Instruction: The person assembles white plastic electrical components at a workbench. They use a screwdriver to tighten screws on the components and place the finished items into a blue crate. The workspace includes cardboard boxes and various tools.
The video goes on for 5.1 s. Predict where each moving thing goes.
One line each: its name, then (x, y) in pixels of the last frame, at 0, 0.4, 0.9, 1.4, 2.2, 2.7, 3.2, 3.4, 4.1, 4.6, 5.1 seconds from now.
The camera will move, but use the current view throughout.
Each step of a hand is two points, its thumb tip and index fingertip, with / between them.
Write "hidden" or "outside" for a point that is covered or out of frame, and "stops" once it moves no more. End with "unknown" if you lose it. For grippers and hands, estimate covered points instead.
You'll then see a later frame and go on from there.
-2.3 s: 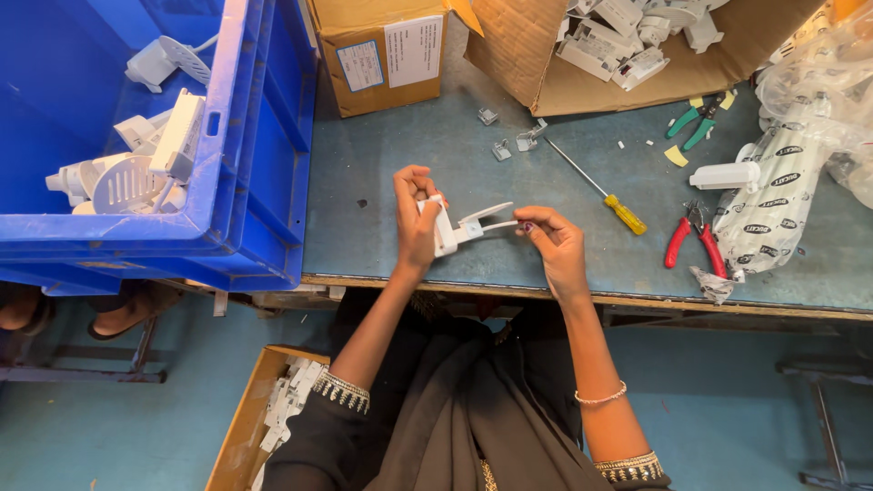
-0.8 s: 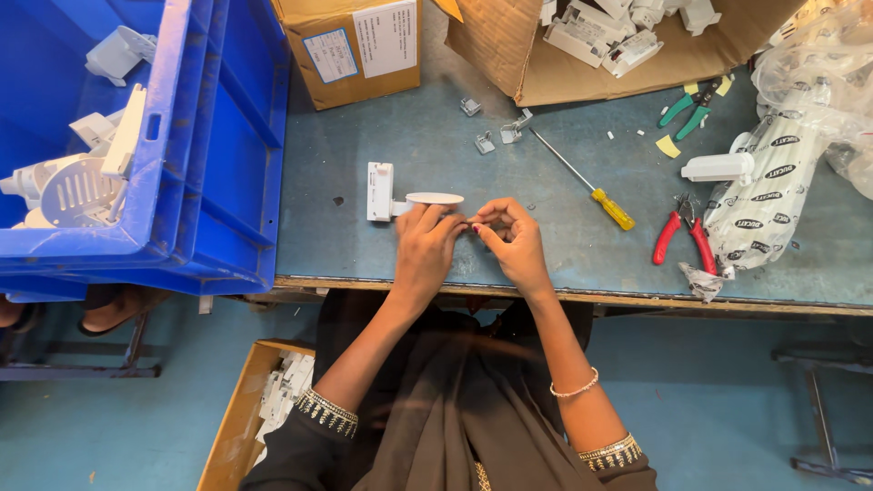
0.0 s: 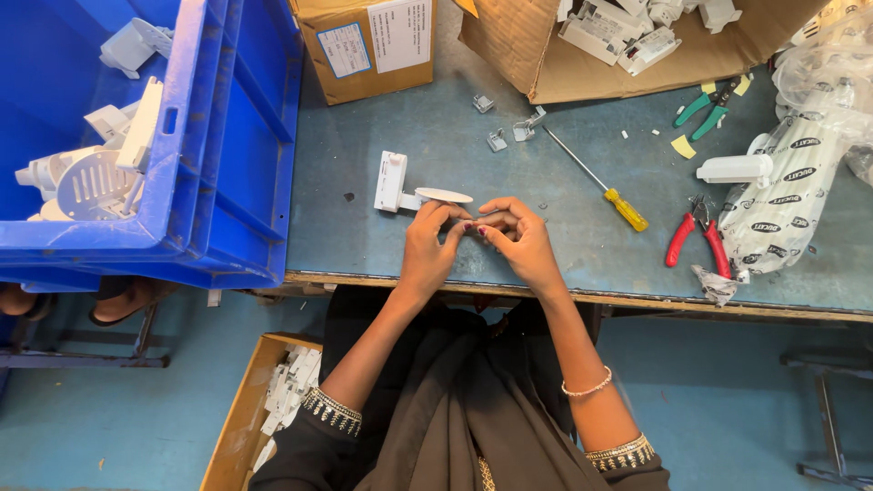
white rectangular LED driver: (649, 52) (649, 52) (649, 52) (649, 44) (506, 243) stops
yellow-handled screwdriver: (600, 183) (600, 183) (600, 183) (600, 183) (600, 183) (659, 185) (568, 269) (566, 279) (567, 232) (548, 225) (543, 223)
right hand: (483, 229)/(483, 212) (485, 224)/(483, 223) (497, 214)/(495, 212) (623, 51)/(645, 30) (545, 244)/(547, 204) (736, 185)/(737, 179) (501, 261)/(507, 222) (512, 251)/(518, 230) (649, 196)/(618, 243) (621, 181)/(593, 234) (616, 180)/(590, 235)

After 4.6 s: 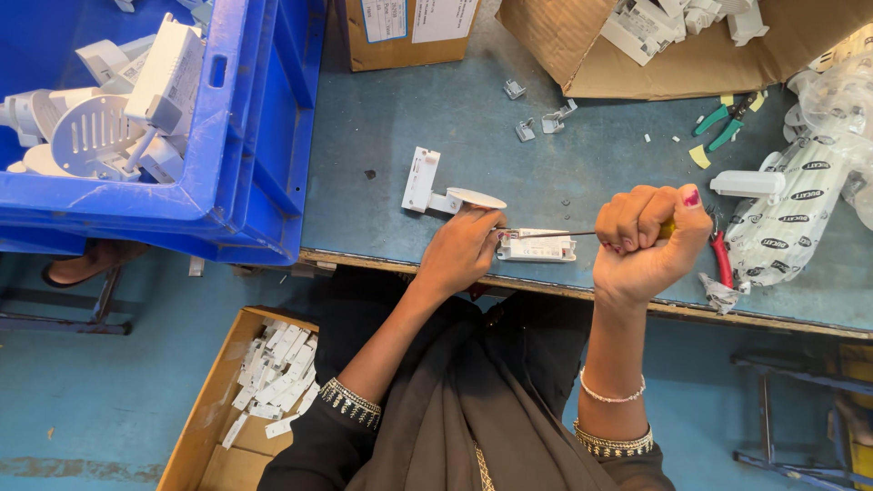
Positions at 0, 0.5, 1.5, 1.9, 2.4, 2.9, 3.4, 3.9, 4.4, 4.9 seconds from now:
right hand: (698, 196)/(652, 245) (694, 195)/(648, 247) (679, 174)/(646, 227) (683, 172)/(648, 225) (685, 174)/(650, 225) (687, 172)/(652, 223) (713, 200)/(670, 239) (686, 185)/(654, 234) (675, 186)/(644, 234) (674, 192)/(642, 241)

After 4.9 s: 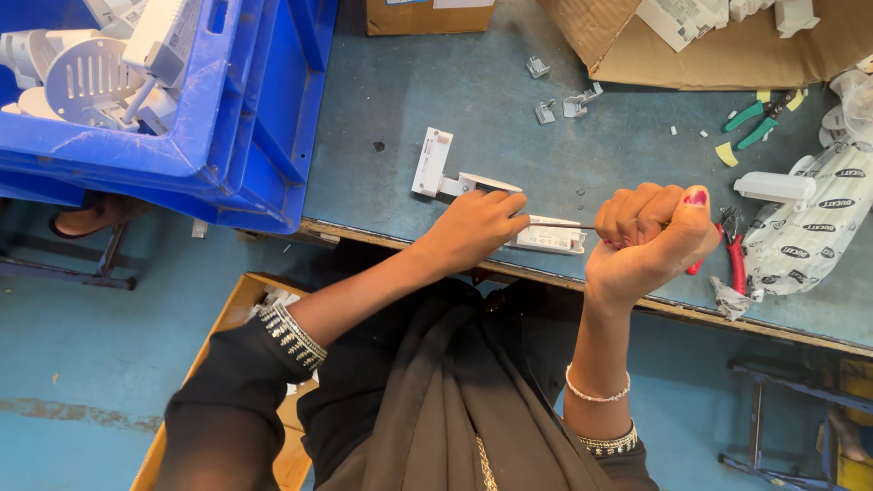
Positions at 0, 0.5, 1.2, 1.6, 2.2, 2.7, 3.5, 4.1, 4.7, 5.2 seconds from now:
yellow-handled screwdriver: (603, 226) (606, 235) (594, 228) (584, 216) (590, 213) (664, 238) (566, 206) stops
small plastic terminal cover: (574, 106) (574, 106) (574, 106) (574, 106) (574, 106) (574, 106) (574, 106) (574, 106) (588, 136) (569, 189)
left hand: (511, 233)/(513, 226) (506, 227)/(517, 218) (506, 216)/(509, 212) (509, 213)/(504, 215) (510, 215)/(507, 214) (503, 225)/(515, 213) (508, 231)/(510, 222) (500, 227)/(508, 218) stops
right hand: (699, 193)/(657, 243) (697, 198)/(653, 243) (695, 199)/(652, 245) (696, 196)/(650, 240) (707, 186)/(657, 234) (793, 226)/(728, 250) (523, 254)/(537, 213) (573, 175)/(576, 153) (594, 129)/(593, 119) (575, 200)/(576, 177)

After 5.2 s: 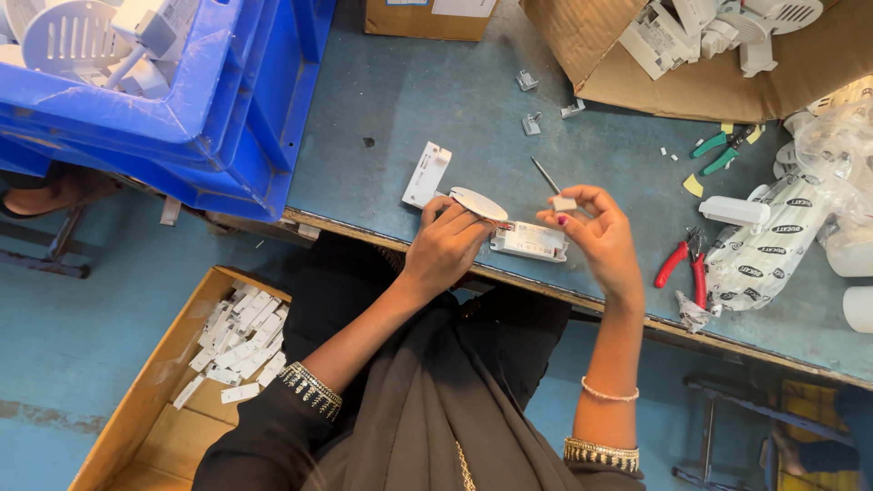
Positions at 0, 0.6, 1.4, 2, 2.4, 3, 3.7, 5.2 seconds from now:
white track adapter with round plate: (446, 190) (447, 188) (447, 189) (446, 189) (447, 189) (445, 183) (451, 192) (463, 194)
white rectangular LED driver: (529, 241) (530, 241) (528, 241) (525, 240) (524, 242) (522, 241) (534, 261) (530, 254)
small plastic terminal cover: (562, 203) (545, 222) (537, 228) (518, 231) (510, 231) (506, 223) (510, 236) (524, 251)
left hand: (490, 230)/(495, 221) (488, 230)/(495, 223) (492, 232)/(497, 218) (491, 231)/(495, 220) (491, 229)/(495, 219) (482, 226)/(496, 207) (489, 235)/(499, 220) (514, 262)/(515, 235)
right hand: (563, 215)/(566, 194) (547, 236)/(551, 212) (538, 241)/(545, 217) (517, 244)/(523, 218) (507, 240)/(514, 214) (509, 238)/(515, 218) (512, 248)/(524, 231) (504, 261)/(521, 238)

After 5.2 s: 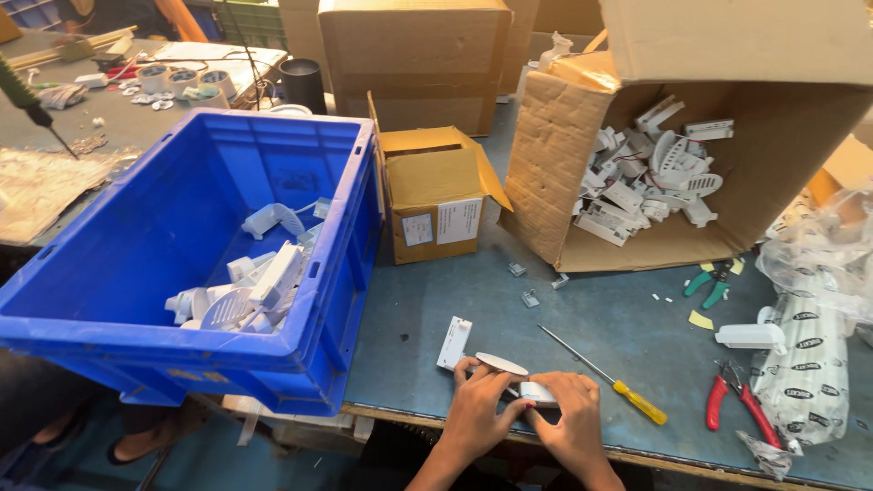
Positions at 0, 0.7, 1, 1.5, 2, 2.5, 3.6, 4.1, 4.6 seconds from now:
white track adapter with round plate: (472, 355) (475, 353) (476, 354) (476, 352) (498, 341) (194, 184) hidden hidden hidden
white rectangular LED driver: (542, 394) (543, 392) (543, 395) (546, 390) (536, 304) (212, 153) hidden hidden hidden
left hand: (529, 404)/(522, 380) (522, 401)/(522, 378) (517, 407)/(521, 382) (519, 401)/(522, 379) (501, 313)/(497, 308) (218, 191)/(182, 163) (460, 394)/(466, 389) (460, 389)/(460, 386) (462, 387)/(462, 384)
right hand: (525, 407)/(532, 383) (530, 408)/(533, 379) (533, 410)/(533, 380) (536, 405)/(538, 379) (599, 375)/(594, 368) (574, 387)/(571, 382) outside/(576, 484) outside (628, 461)/(634, 438)

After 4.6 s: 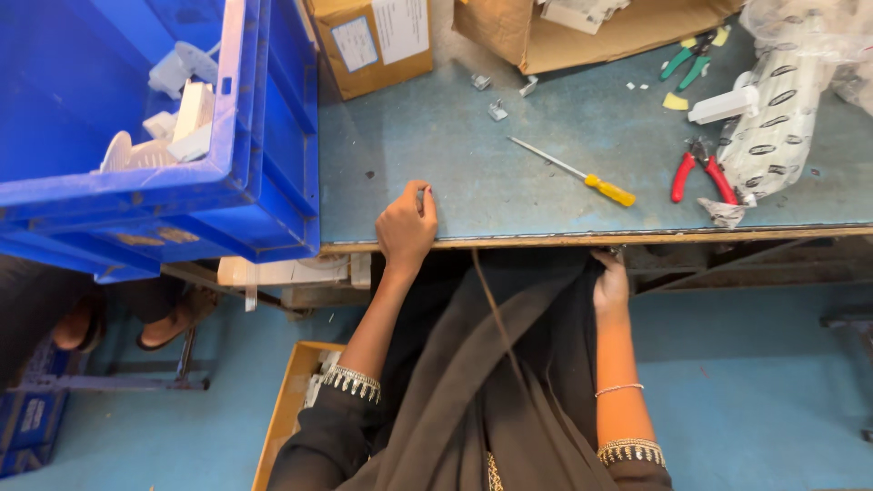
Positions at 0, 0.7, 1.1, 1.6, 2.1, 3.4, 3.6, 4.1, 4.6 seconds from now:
white track adapter with round plate: (724, 105) (724, 105) (724, 105) (682, 81) (427, 171) (427, 139) (426, 126) (440, 119) (446, 126)
left hand: (426, 192)/(426, 191) (424, 184)/(422, 182) (427, 183)/(427, 179) (431, 183)/(431, 179) (425, 169)/(408, 140) (439, 173)/(403, 132) (426, 160)/(400, 113) (420, 151)/(428, 129) (452, 183)/(456, 168)
right hand: (589, 251)/(595, 232) (605, 285)/(603, 271) (666, 184)/(664, 170) (686, 103)/(694, 68) (439, 204)/(440, 179) (465, 183)/(466, 179) (463, 180)/(463, 177) (459, 183)/(461, 181) (465, 188)/(463, 191)

